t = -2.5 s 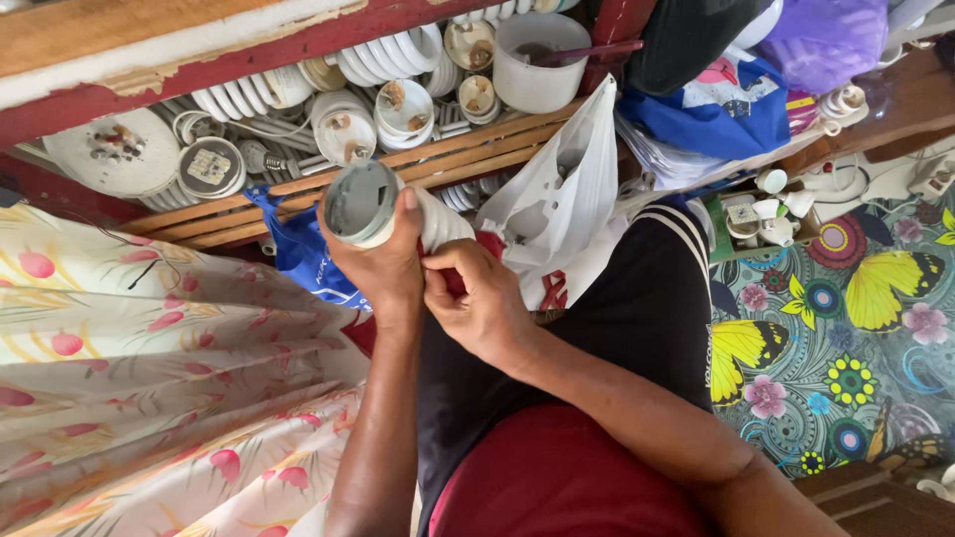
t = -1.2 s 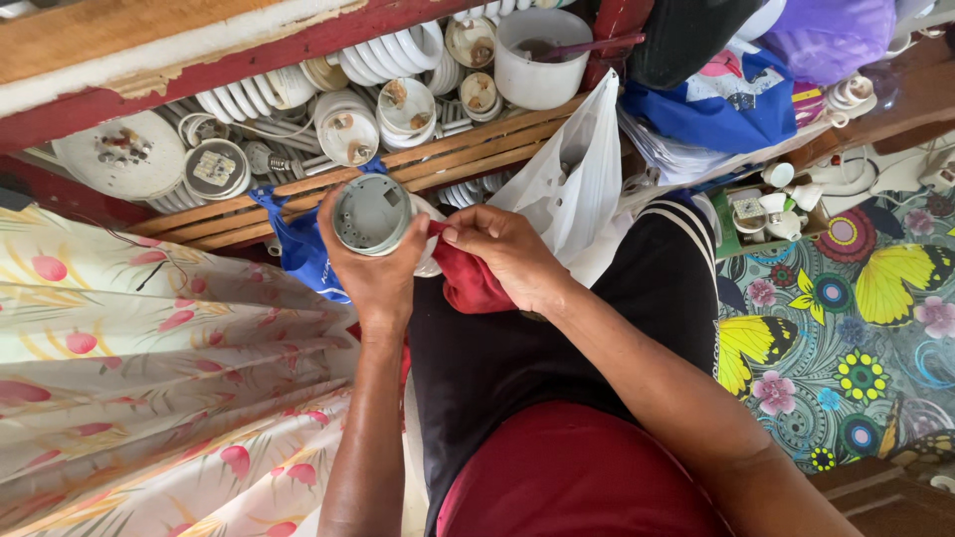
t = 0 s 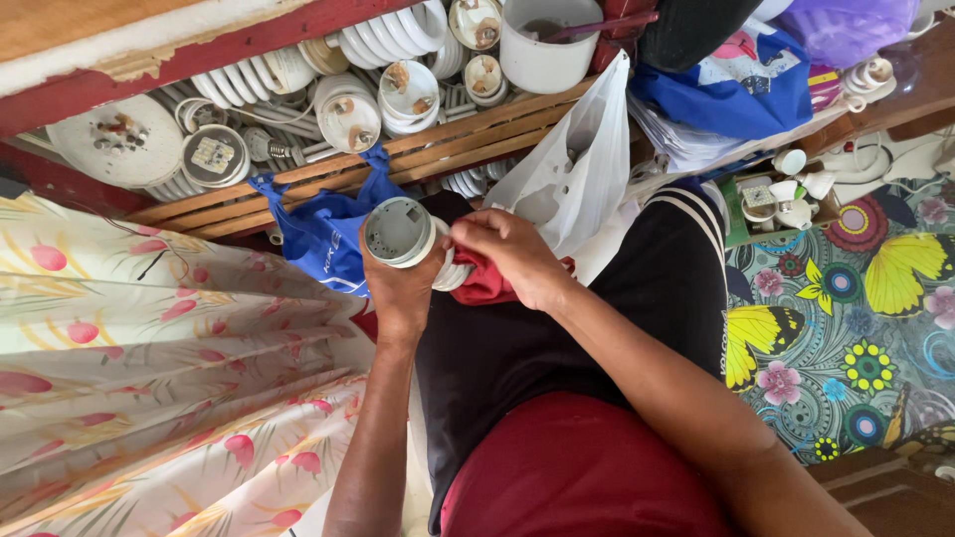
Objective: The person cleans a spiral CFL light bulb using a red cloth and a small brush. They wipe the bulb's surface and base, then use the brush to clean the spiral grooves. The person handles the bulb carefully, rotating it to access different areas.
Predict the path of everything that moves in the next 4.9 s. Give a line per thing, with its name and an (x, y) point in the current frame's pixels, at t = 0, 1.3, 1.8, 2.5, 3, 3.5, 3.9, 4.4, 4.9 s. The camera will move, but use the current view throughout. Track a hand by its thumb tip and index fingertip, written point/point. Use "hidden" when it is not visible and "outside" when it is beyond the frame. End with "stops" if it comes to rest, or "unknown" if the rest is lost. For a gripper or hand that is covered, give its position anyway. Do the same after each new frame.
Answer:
white spiral CFL bulb: (415, 243) (410, 235) (391, 234) (396, 228) (392, 230) (398, 239) (403, 238) (389, 227) (392, 218)
left hand: (457, 240)/(391, 211) (440, 230)/(368, 199) (409, 234)/(350, 194) (421, 224)/(346, 189) (411, 239)/(360, 188) (413, 213)/(369, 208) (463, 279)/(406, 212) (442, 255)/(387, 213) (446, 248)/(400, 208)
right hand: (453, 228)/(457, 222) (457, 220)/(453, 209) (445, 231)/(440, 219) (455, 226)/(451, 214) (444, 235)/(446, 226) (451, 266)/(457, 250) (464, 226)/(456, 218) (458, 247)/(456, 231) (456, 206)/(452, 200)

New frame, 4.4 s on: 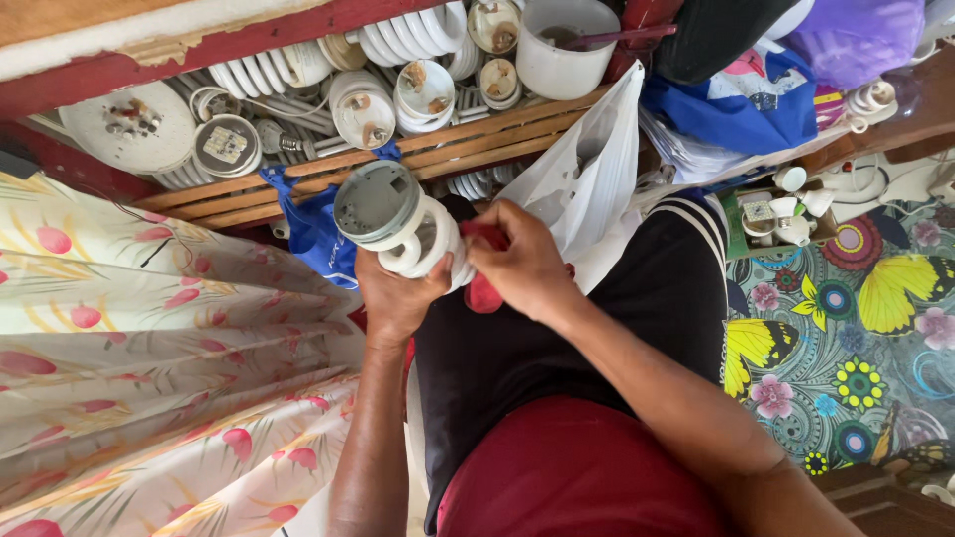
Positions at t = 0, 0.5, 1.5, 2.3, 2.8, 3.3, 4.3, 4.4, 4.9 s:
white spiral CFL bulb: (403, 224) (409, 214) (385, 204) (388, 185) (385, 192) (371, 188) (351, 182) (355, 187) (385, 188)
red cloth: (482, 274) (486, 262) (482, 267) (484, 258) (495, 236) (481, 287) (477, 256) (502, 212) (470, 278)
left hand: (454, 253)/(401, 209) (460, 246)/(416, 204) (449, 231)/(380, 191) (459, 212)/(372, 182) (452, 232)/(398, 178) (424, 207)/(366, 181) (372, 176)/(369, 181) (364, 166)/(376, 177) (366, 164)/(386, 167)
right hand: (471, 246)/(469, 230) (471, 206)/(468, 199) (480, 221)/(475, 212) (475, 264)/(474, 248) (473, 201)/(470, 189) (473, 251)/(474, 241) (460, 240)/(466, 247) (454, 240)/(467, 248) (463, 257)/(469, 248)

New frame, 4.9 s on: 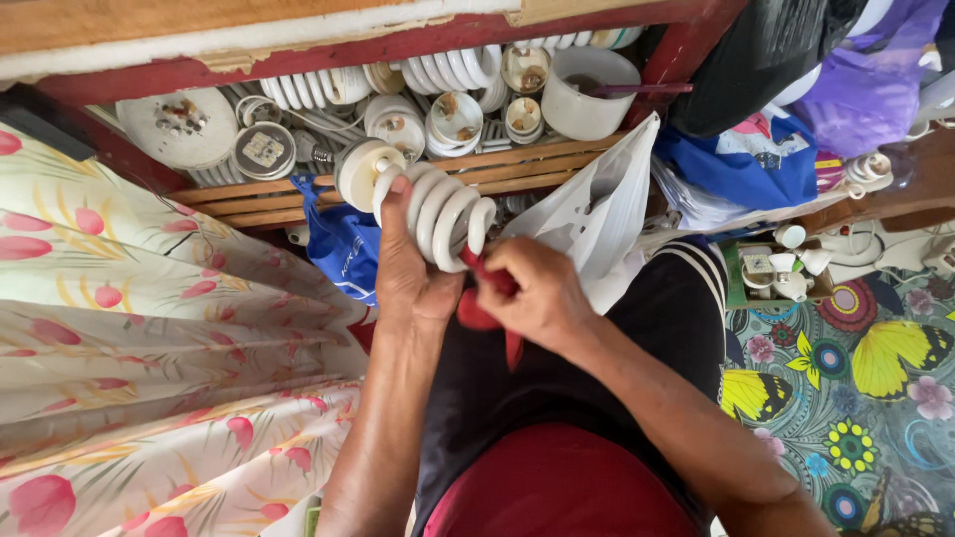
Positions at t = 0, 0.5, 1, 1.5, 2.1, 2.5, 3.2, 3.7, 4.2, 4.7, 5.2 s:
white spiral CFL bulb: (418, 203) (414, 200) (420, 203) (420, 204) (437, 207) (422, 204) (401, 210) (405, 214) (399, 220) (398, 217) (420, 234)
red cloth: (486, 295) (499, 318) (504, 279) (479, 293) (489, 301) (484, 273) (481, 295) (473, 300) (474, 282) (482, 295) (500, 282)
left hand: (404, 179)/(420, 184) (403, 170)/(427, 172) (409, 170)/(437, 175) (418, 176)/(440, 174) (427, 175)/(453, 175) (388, 183)/(429, 181) (411, 180)/(408, 184) (420, 195)/(398, 212) (429, 214)/(398, 243) (394, 197)/(381, 178) (402, 210)/(401, 203)
right hand: (482, 275)/(489, 267) (482, 260)/(485, 251) (479, 267)/(496, 244) (489, 256)/(486, 251) (516, 254)/(505, 257) (476, 279)/(484, 257) (489, 248)/(483, 235) (473, 261)/(473, 259) (479, 239)/(483, 234) (485, 232)/(483, 226) (502, 221)/(496, 215)

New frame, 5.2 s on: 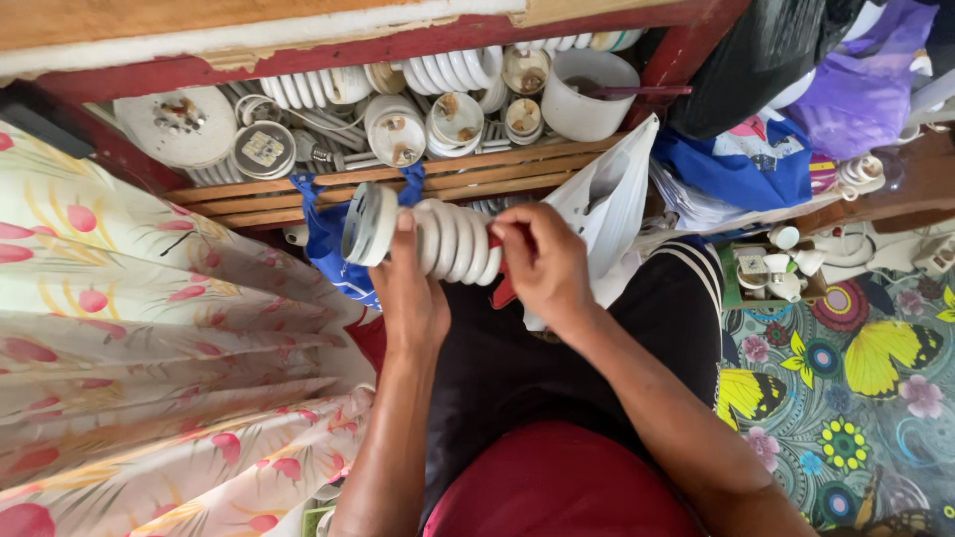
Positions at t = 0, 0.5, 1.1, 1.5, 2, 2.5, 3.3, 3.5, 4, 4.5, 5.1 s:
white spiral CFL bulb: (422, 236) (431, 255) (450, 276) (439, 260) (451, 251) (470, 290) (457, 279) (484, 303) (481, 301) (484, 308) (487, 337)
red cloth: (503, 283) (507, 309) (523, 334) (536, 256) (523, 231) (536, 335) (547, 258) (512, 283) (509, 277) (514, 288) (515, 255)
left hand: (405, 212)/(403, 205) (453, 252)/(435, 218) (469, 250)/(460, 230) (445, 238)/(422, 226) (466, 242)/(434, 213) (477, 283)/(446, 244) (451, 261)/(430, 238) (485, 302)/(459, 259) (489, 286)/(456, 247) (468, 270)/(472, 254) (479, 285)/(498, 289)
right hand: (505, 222)/(499, 216) (502, 236)/(499, 231) (503, 247)/(496, 245) (490, 291)/(484, 286) (505, 252)/(498, 249) (507, 253)/(501, 247) (505, 290)/(496, 288) (512, 262)/(509, 258) (521, 267)/(517, 261) (522, 288)/(522, 276) (540, 232)/(540, 227)

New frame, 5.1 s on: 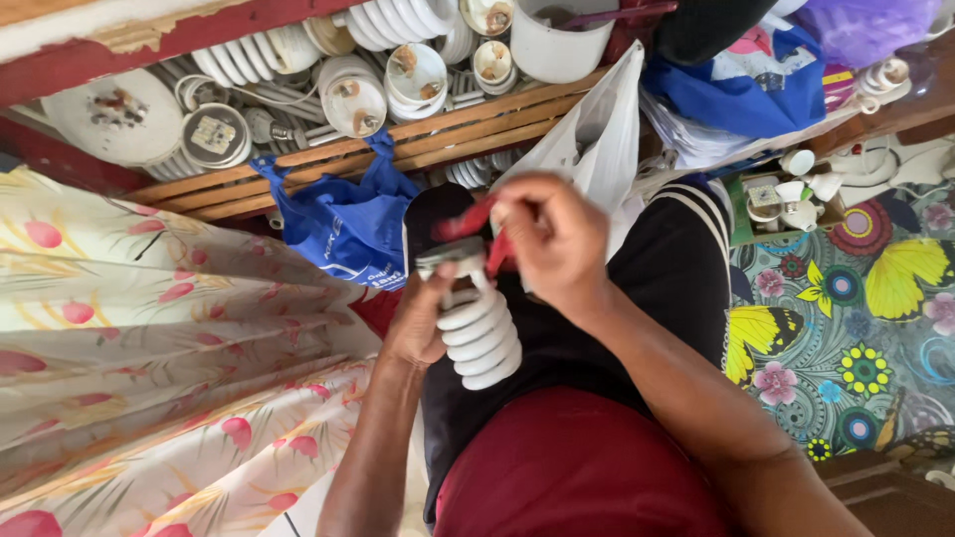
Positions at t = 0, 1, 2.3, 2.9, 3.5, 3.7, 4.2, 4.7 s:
white spiral CFL bulb: (469, 313) (464, 279) (387, 257) (387, 255) (400, 250) (416, 251) (426, 257) (432, 266)
red cloth: (477, 227) (480, 224) (497, 241) (458, 265) (464, 205) (492, 331) (486, 309) (496, 295)
left hand: (451, 261)/(476, 261) (438, 228)/(429, 204) (344, 235)/(337, 213) (361, 251)/(381, 225) (450, 249)/(374, 222) (457, 263)/(397, 217) (470, 273)/(391, 210) (454, 272)/(405, 220)
right hand: (502, 198)/(501, 192) (475, 240)/(474, 221) (523, 225)/(528, 222) (422, 346)/(413, 307) (457, 259)/(434, 216) (450, 244)/(421, 210) (464, 269)/(447, 257) (497, 211)/(471, 215)

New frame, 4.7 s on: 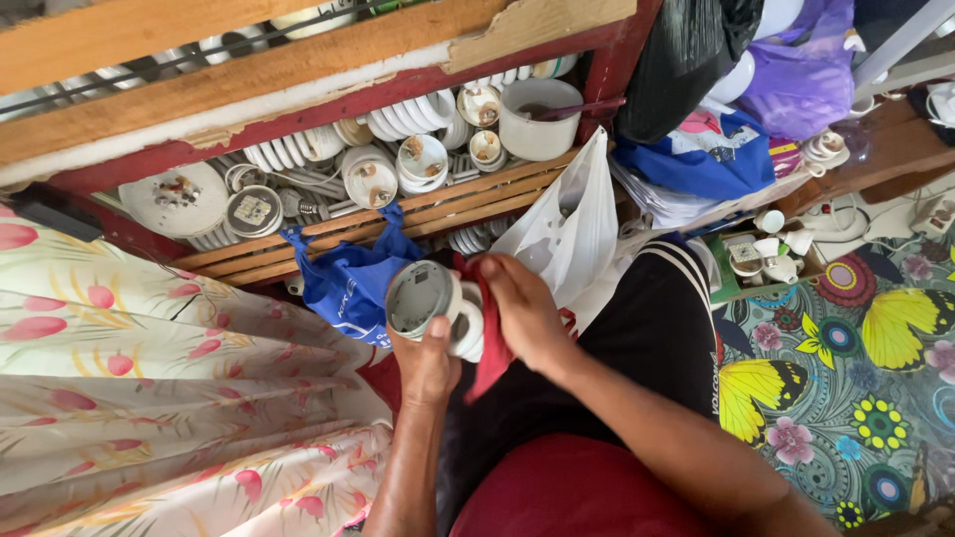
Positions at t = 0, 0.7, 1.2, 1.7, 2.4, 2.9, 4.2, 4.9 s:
white spiral CFL bulb: (434, 307) (411, 300) (428, 306) (440, 287) (442, 302) (413, 292) (457, 324) (464, 322)
red cloth: (489, 331) (476, 323) (527, 299) (497, 366) (489, 341) (528, 288) (511, 364) (501, 297)
left hand: (453, 311)/(412, 270) (423, 287)/(386, 277) (404, 309)/(392, 267) (470, 299)/(414, 267) (477, 305)/(419, 275) (352, 281)/(376, 254) (464, 323)/(437, 279) (459, 328)/(443, 272)
right hand: (488, 258)/(467, 265) (466, 255)/(453, 264) (528, 220)/(502, 237) (467, 271)/(448, 263) (491, 285)/(476, 294) (558, 260)/(529, 258) (491, 313)/(457, 283) (502, 307)/(472, 284)

